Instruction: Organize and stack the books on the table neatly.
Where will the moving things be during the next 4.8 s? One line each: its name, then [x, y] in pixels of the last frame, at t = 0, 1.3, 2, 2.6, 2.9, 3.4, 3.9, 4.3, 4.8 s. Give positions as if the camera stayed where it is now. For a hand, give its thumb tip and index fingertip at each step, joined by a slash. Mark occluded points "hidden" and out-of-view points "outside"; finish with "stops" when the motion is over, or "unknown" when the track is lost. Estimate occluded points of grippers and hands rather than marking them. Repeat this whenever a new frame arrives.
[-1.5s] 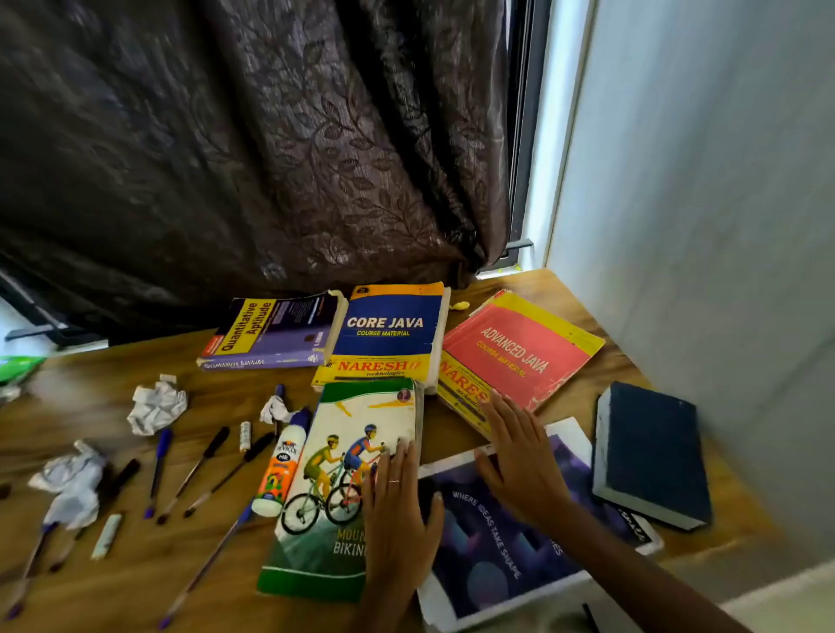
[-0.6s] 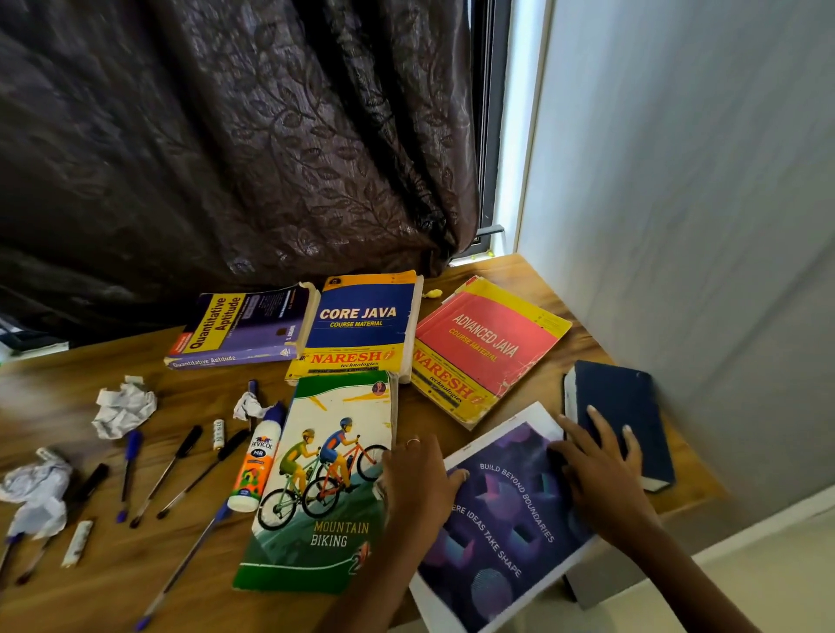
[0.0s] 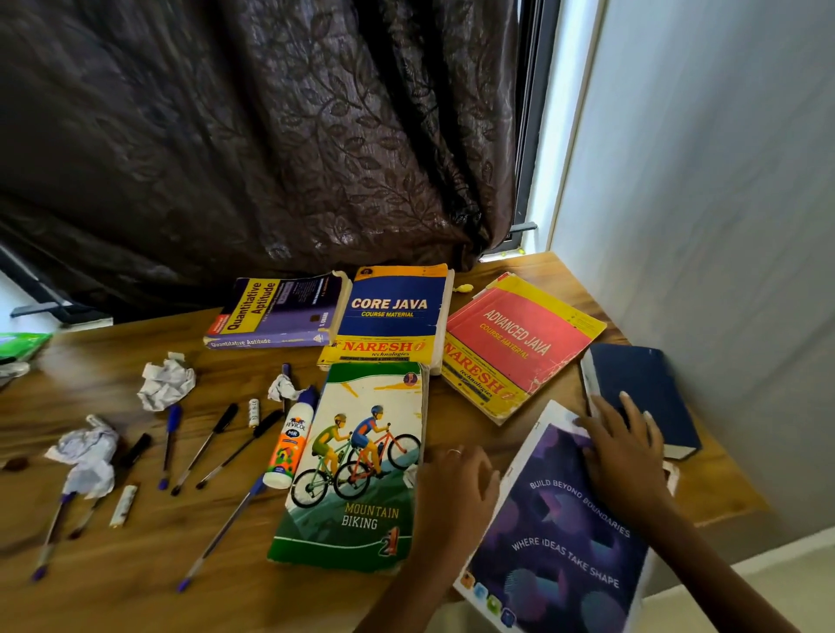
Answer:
green Mountain Biking notebook: [355, 463] [380, 469] [391, 467] [392, 457] [336, 414] stops
purple Classmate notebook with white border: [568, 529] [562, 531] [502, 456] stops
red and yellow Advanced Java book: [514, 343] [514, 343] [515, 338] [511, 315] [505, 297] [402, 350] [428, 427] [428, 442] [426, 437]
left hand: [498, 461]/[488, 461] [468, 593]/[451, 509] [430, 486]/[420, 429] [415, 453]/[412, 407] [412, 451]/[415, 426] [347, 391]/[387, 397] [373, 421]/[370, 400] [366, 435]/[358, 421] [364, 438]/[351, 418]
right hand: [582, 462]/[582, 434] [560, 510]/[564, 480] [456, 389]/[473, 357] [494, 352]/[493, 346] [531, 341]/[524, 317] [454, 343]/[448, 343] [427, 515]/[440, 496] [436, 332]/[432, 337] [413, 327]/[429, 321]

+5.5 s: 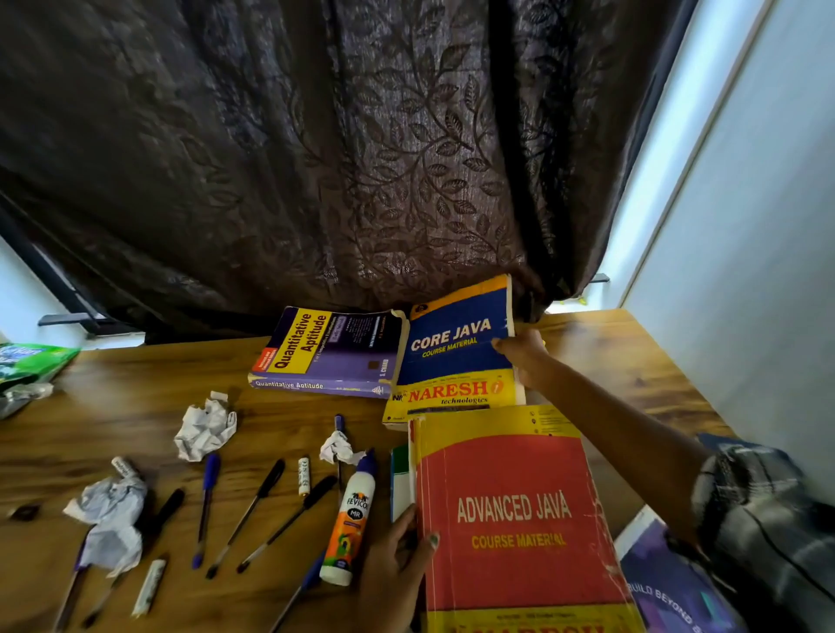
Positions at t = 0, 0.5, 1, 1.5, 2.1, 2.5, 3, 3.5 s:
red and yellow Advanced Java book: [515, 529] [516, 538] outside outside [419, 499] [423, 490] [423, 494] [419, 481]
blue and yellow Core Java book: [457, 352] [511, 315] [529, 528] [523, 533] [517, 536] [508, 536] [492, 532] [512, 521]
purple Quantitative Aptitude book: [329, 351] [329, 351] [329, 351] [329, 351] [329, 351] [332, 350] [331, 343] [319, 327]
left hand: [444, 535]/[419, 496] [440, 535]/[432, 506] [438, 529]/[436, 511] [443, 536]/[430, 506] [444, 539]/[436, 510] [445, 537]/[436, 506] [442, 533]/[431, 503] [454, 539]/[437, 509]
right hand: [491, 341]/[497, 335] [543, 272]/[544, 269] [600, 527]/[586, 516] [583, 530]/[592, 501] [376, 406]/[373, 380] [380, 391]/[370, 368] [375, 386]/[366, 366] [368, 328]/[372, 311]

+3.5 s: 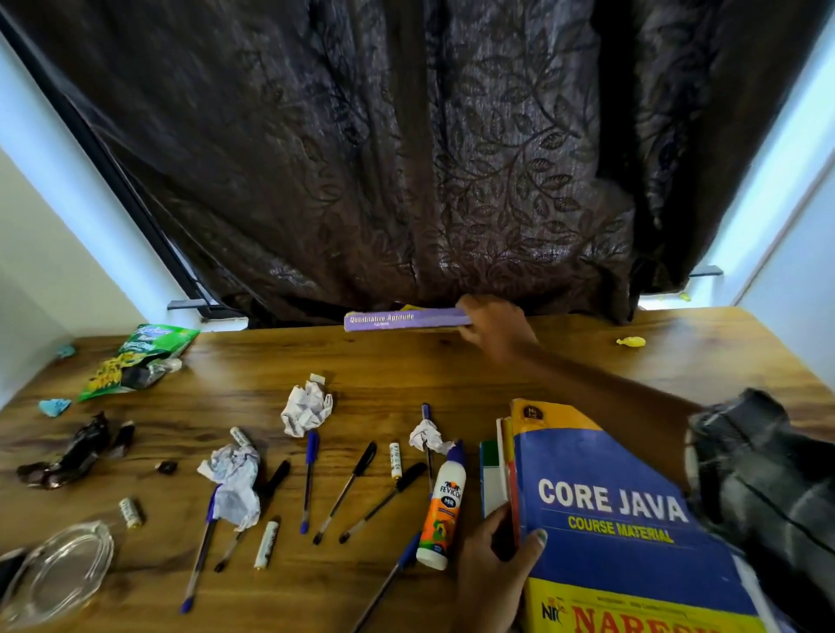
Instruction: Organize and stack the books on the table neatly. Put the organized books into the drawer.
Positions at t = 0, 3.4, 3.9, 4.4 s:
red and yellow Advanced Java book: [510, 476] outside stops
blue and yellow Core Java book: [620, 529] outside stops
purple Quantitative Aptitude book: [411, 317] [628, 534] stops

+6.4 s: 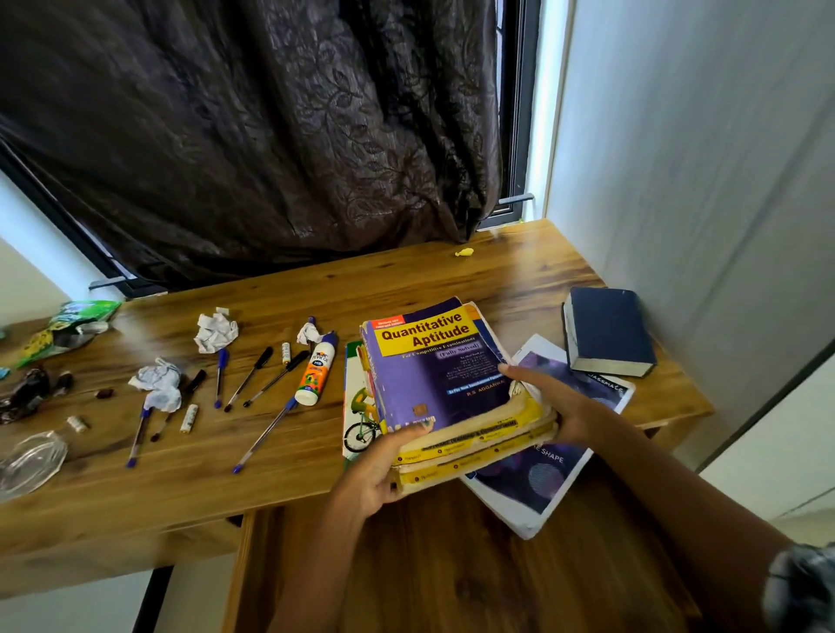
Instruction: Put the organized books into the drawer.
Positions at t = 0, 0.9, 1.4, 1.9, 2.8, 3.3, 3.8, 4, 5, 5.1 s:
red and yellow Advanced Java book: [470, 465] [465, 519] [356, 492] [233, 462] [349, 515] [343, 517] [352, 517] [293, 599] outside outside
blue and yellow Core Java book: [467, 442] [461, 500] [365, 494] [246, 487] [350, 562] [340, 563] [358, 553] [366, 566] [592, 535] [589, 535]
purple Quantitative Aptitude book: [441, 369] [424, 402] [367, 489] [285, 612] outside outside outside outside outside outside
left hand: [436, 431]/[433, 441] [420, 500]/[422, 489] unknown
right hand: [495, 375]/[489, 390] [488, 442]/[484, 415] unknown

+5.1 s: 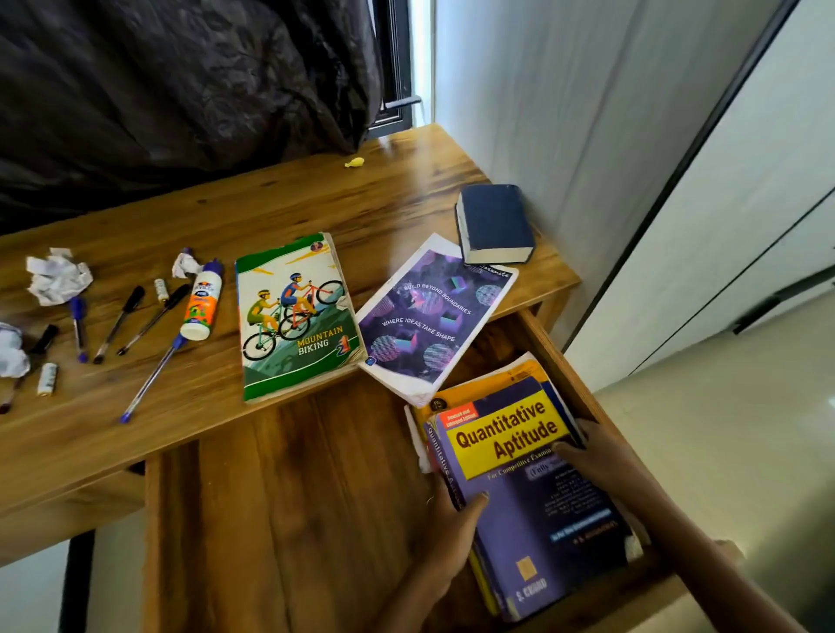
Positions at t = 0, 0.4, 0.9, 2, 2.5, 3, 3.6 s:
green Mountain Biking notebook: [296, 315] [296, 315] [296, 315] [244, 311] [243, 282] [285, 273] [292, 402]
purple Classmate notebook with white border: [431, 317] [431, 317] [431, 317] [315, 296] [308, 324] [344, 358] [308, 452]
red and yellow Advanced Java book: [481, 581] [494, 584] [457, 536] [403, 490] stops
blue and yellow Core Java book: [480, 386] [484, 384] [508, 371] [420, 381] stops
purple Quantitative Aptitude book: [528, 491] [533, 483] [522, 487] [505, 461] stops
left hand: [493, 493]/[459, 471] [530, 496]/[480, 485] [443, 460]/[427, 451] [238, 345]/[252, 351] [310, 353]/[291, 358] [311, 422]/[289, 400] [270, 441]/[238, 416]
right hand: [552, 444]/[553, 437] [540, 456]/[535, 443] [435, 366]/[435, 374] [361, 305]/[369, 281] [353, 346]/[364, 307] [362, 356]/[357, 359] [341, 425]/[344, 383]

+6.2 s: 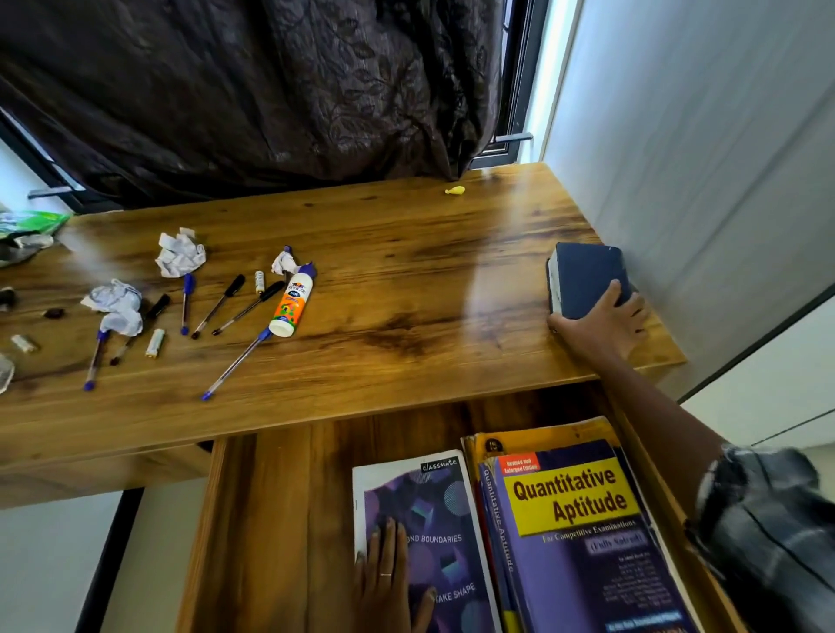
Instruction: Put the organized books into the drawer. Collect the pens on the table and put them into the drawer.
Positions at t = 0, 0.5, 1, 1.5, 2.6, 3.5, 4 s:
purple Classmate notebook with white border: [424, 548] [414, 570] stops
thick dark blue book: [590, 281] [515, 408] [433, 569] [421, 563] [463, 609] [479, 621] [479, 621]
left hand: [421, 580]/[393, 518] [418, 534]/[425, 513] [429, 557]/[409, 544] [418, 608]/[373, 534] [381, 622]/[368, 559] outside outside/[90, 562]
right hand: [550, 314]/[618, 283] [495, 467]/[554, 398] outside/[456, 554] [411, 592]/[426, 520] [404, 595]/[437, 548] outside [194, 585]/[263, 567]

